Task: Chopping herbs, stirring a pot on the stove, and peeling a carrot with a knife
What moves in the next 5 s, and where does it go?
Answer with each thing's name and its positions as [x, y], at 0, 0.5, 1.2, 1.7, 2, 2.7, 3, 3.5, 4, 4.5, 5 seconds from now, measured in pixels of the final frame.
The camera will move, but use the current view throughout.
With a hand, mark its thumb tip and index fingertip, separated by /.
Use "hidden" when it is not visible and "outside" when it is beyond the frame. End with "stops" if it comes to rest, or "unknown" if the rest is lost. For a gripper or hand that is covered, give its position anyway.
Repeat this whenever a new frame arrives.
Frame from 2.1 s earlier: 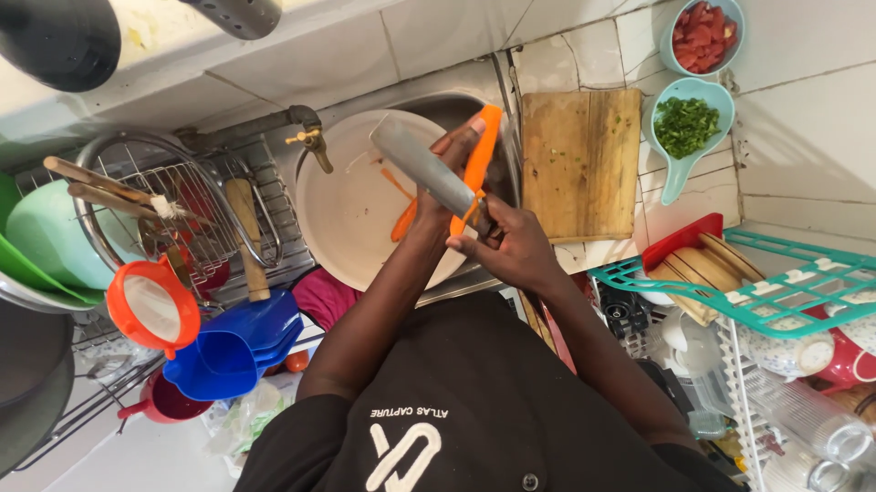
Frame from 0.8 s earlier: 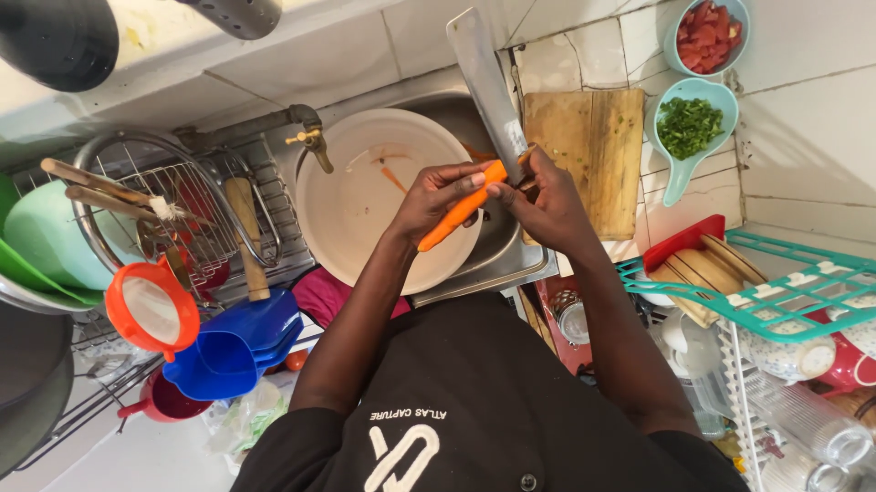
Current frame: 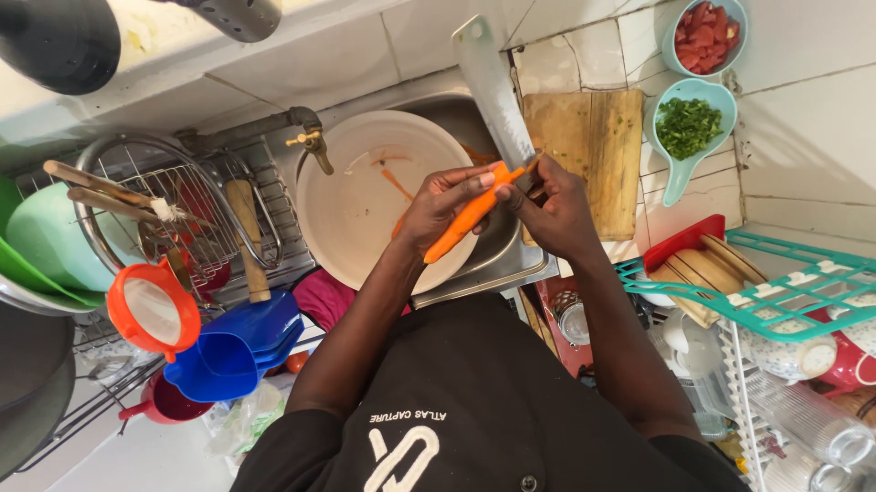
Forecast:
orange carrot: [467, 216] [474, 214] [475, 207] [474, 201] [476, 193] [476, 160] [465, 143] [451, 203] [454, 214] [460, 222] [464, 212]
broad-bladed kitchen knife: [501, 109] [499, 109] [460, 144] [449, 162] [437, 177] [434, 182] [423, 200] [483, 107] [475, 116] [471, 126] [454, 152]
left hand: [487, 183]/[498, 168] [487, 173]/[497, 161] [490, 155]/[501, 166] [501, 149]/[499, 138] [497, 147]/[496, 137] [476, 120]/[481, 116] [453, 102]/[463, 97] [462, 171]/[470, 160] [472, 182]/[482, 170] [477, 177]/[486, 170] [475, 164]/[484, 159]
right hand: [498, 186]/[521, 189] [484, 209]/[525, 194] [479, 221]/[487, 207] [464, 228]/[486, 227] [459, 227]/[480, 231] [457, 230]/[486, 233] [452, 230]/[485, 242] [486, 173]/[497, 183] [490, 176]/[501, 188] [488, 188]/[502, 194] [476, 204]/[493, 212]

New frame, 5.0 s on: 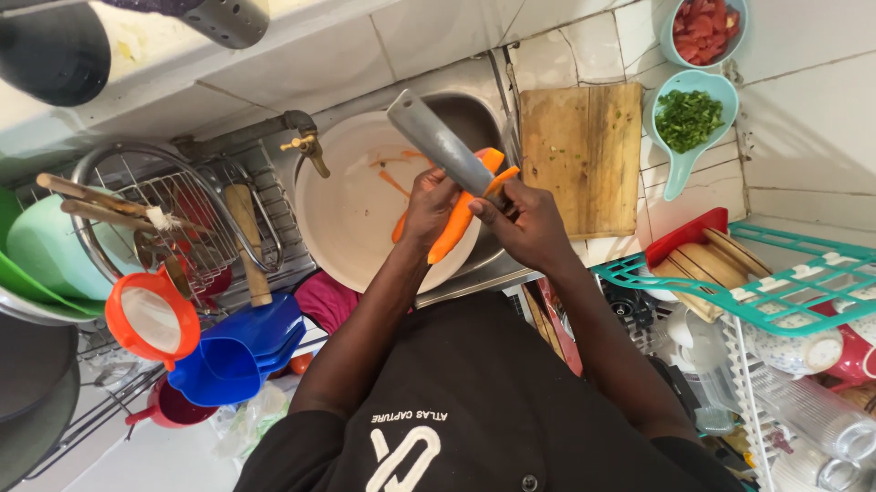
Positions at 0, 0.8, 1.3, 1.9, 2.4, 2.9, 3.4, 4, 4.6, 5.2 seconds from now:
orange carrot: [463, 212] [463, 196] [470, 176] [462, 157] [442, 194] [448, 222] [452, 216] [450, 225] [454, 219] [465, 207]
broad-bladed kitchen knife: [450, 152] [451, 137] [423, 179] [416, 186] [473, 133] [466, 119] [473, 112] [452, 136] [437, 160] [437, 168]
left hand: [472, 164]/[481, 158] [465, 146]/[475, 145] [478, 133]/[485, 120] [459, 120]/[460, 113] [443, 159]/[456, 150] [459, 192]/[469, 182] [465, 181]/[474, 170] [465, 182]/[472, 176] [460, 182]/[465, 178] [482, 152]/[489, 151]
right hand: [473, 204]/[491, 211] [450, 238]/[488, 213] [452, 214]/[472, 227] [444, 227]/[469, 227] [491, 166]/[485, 197] [471, 195]/[491, 190] [462, 207]/[489, 192] [460, 198]/[474, 202] [459, 209]/[478, 216] [463, 210]/[482, 222]

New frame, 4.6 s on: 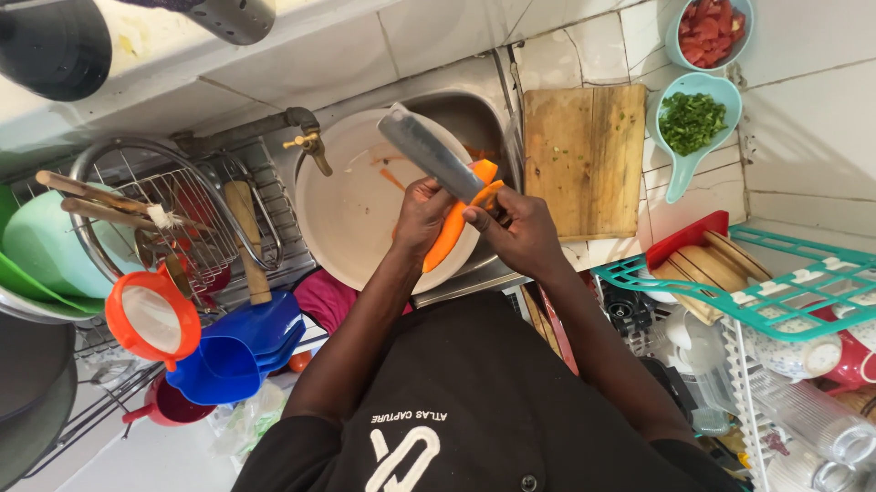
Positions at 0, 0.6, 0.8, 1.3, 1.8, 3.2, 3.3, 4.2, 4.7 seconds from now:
orange carrot: [456, 220] [468, 209] [473, 204] [477, 180] [473, 157] [455, 208] [454, 212] [457, 202] [468, 185]
broad-bladed kitchen knife: [441, 161] [440, 169] [442, 166] [428, 183] [424, 181] [471, 112] [462, 120] [430, 164] [421, 186]
left hand: [462, 183]/[467, 179] [486, 154]/[493, 153] [496, 150]/[498, 145] [488, 139]/[492, 133] [474, 112]/[487, 117] [472, 165]/[482, 159] [475, 167]/[481, 162] [479, 155]/[482, 145] [487, 144]/[488, 135]
right hand: [462, 211]/[481, 218] [466, 212]/[485, 224] [463, 223]/[489, 228] [456, 221]/[475, 228] [452, 226]/[475, 223] [469, 198]/[492, 184] [469, 193]/[484, 191] [447, 224]/[472, 224] [448, 223]/[473, 232]

